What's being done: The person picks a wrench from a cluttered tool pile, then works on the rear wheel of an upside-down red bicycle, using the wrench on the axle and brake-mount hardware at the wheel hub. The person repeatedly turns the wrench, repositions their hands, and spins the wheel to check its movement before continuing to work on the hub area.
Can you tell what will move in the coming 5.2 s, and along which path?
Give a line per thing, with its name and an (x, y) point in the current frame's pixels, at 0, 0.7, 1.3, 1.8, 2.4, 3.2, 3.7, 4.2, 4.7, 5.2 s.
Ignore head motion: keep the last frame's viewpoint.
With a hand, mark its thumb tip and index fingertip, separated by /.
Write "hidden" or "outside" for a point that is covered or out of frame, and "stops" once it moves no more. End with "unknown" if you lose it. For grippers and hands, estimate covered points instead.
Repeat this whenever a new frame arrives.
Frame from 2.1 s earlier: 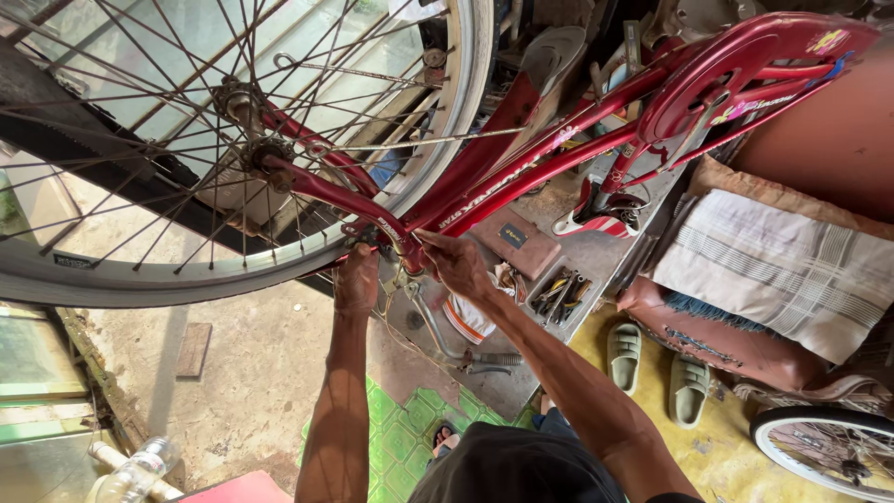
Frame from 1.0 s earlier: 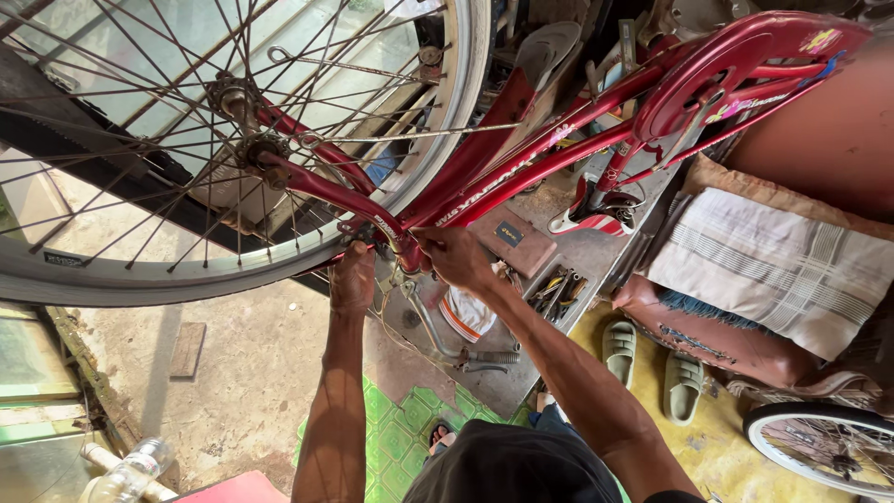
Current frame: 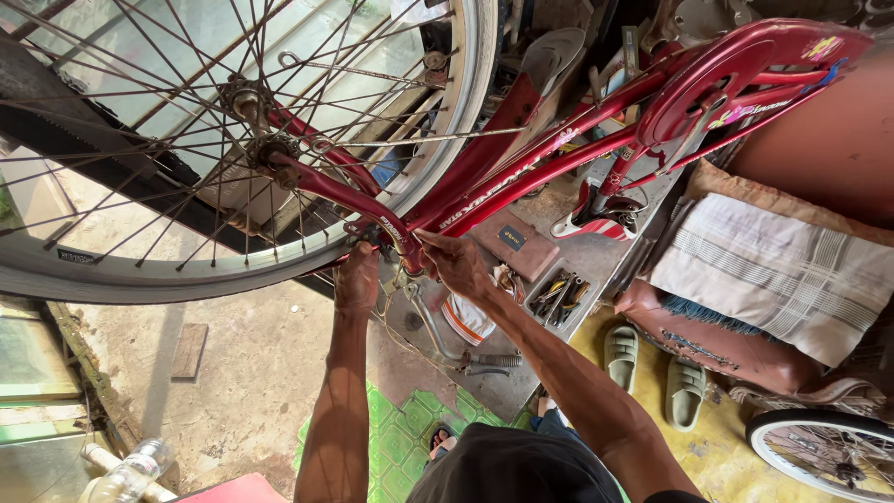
right hand: (425, 244)/(412, 225) (427, 243)/(417, 226) (430, 245)/(413, 231) (429, 245)/(420, 230) (433, 245)/(417, 232) (422, 245)/(414, 225) (426, 246)/(413, 227) (433, 236)/(418, 246) (425, 249)/(417, 229) (434, 243)/(416, 231)

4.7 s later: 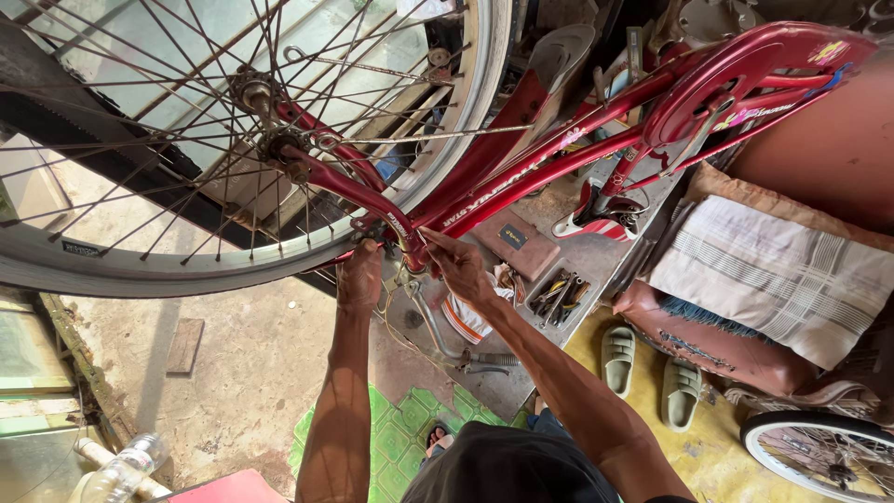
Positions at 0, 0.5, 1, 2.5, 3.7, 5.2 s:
small silver wrench: (426, 246) (425, 238) (425, 240) (448, 255) (426, 245) (429, 248)
right hand: (427, 247)/(419, 226) (437, 241)/(418, 229) (432, 239)/(423, 224) (460, 264)/(453, 265) (434, 263)/(435, 248) (448, 256)/(448, 262)

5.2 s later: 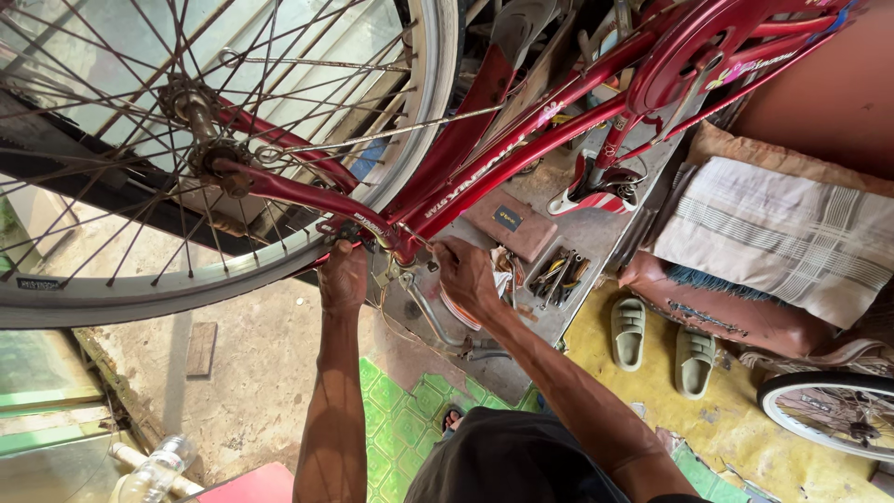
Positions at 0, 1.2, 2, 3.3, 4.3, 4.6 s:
right hand: (438, 246)/(438, 252) (421, 255)/(412, 240) (422, 238)/(419, 242) (416, 249)/(411, 240) stops

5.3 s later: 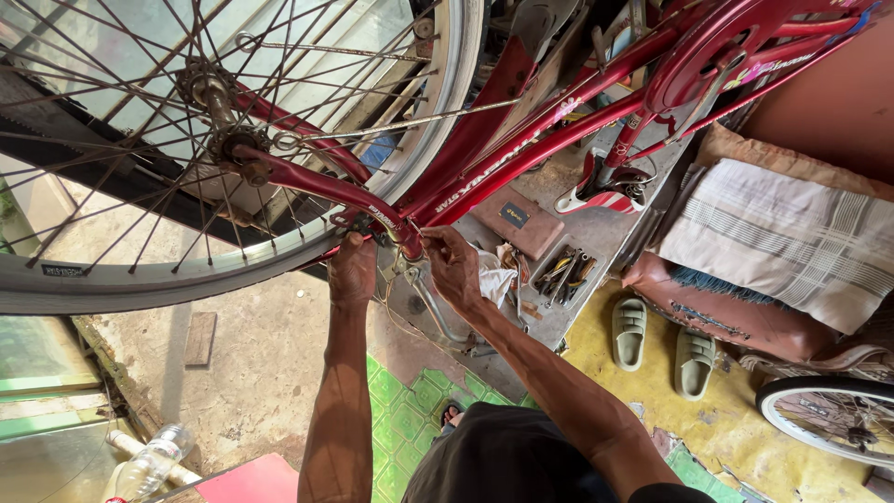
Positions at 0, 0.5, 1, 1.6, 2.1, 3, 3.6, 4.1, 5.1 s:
small silver wrench: (423, 238) (428, 236) (426, 236) (512, 259) (465, 254) (420, 232) (420, 236) (417, 236) (443, 242)
left hand: (358, 237)/(356, 213) (359, 234)/(355, 208) (360, 240)/(356, 208) (367, 243)/(342, 194) (356, 248)/(348, 209) (348, 246)/(342, 209) (353, 244)/(344, 208) (355, 240)/(347, 207) (364, 242)/(345, 191)
right hand: (424, 241)/(422, 233) (426, 238)/(419, 238) (436, 244)/(431, 244) (517, 260)/(514, 261) (472, 266)/(472, 257) (432, 246)/(428, 234) (420, 241)/(415, 230) (416, 245)/(414, 240) (463, 252)/(458, 251)

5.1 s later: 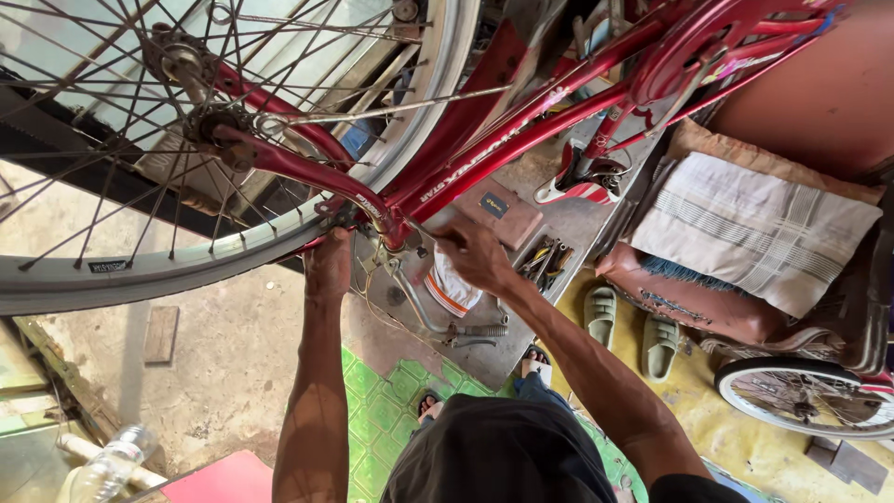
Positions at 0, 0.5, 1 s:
small silver wrench: (425, 232) (476, 292) hidden
left hand: (344, 232)/(323, 179) (331, 244)/(304, 205) (329, 253)/(312, 224)
right hand: (444, 242)/(440, 241) (477, 293)/(473, 287) (464, 291)/(460, 272)

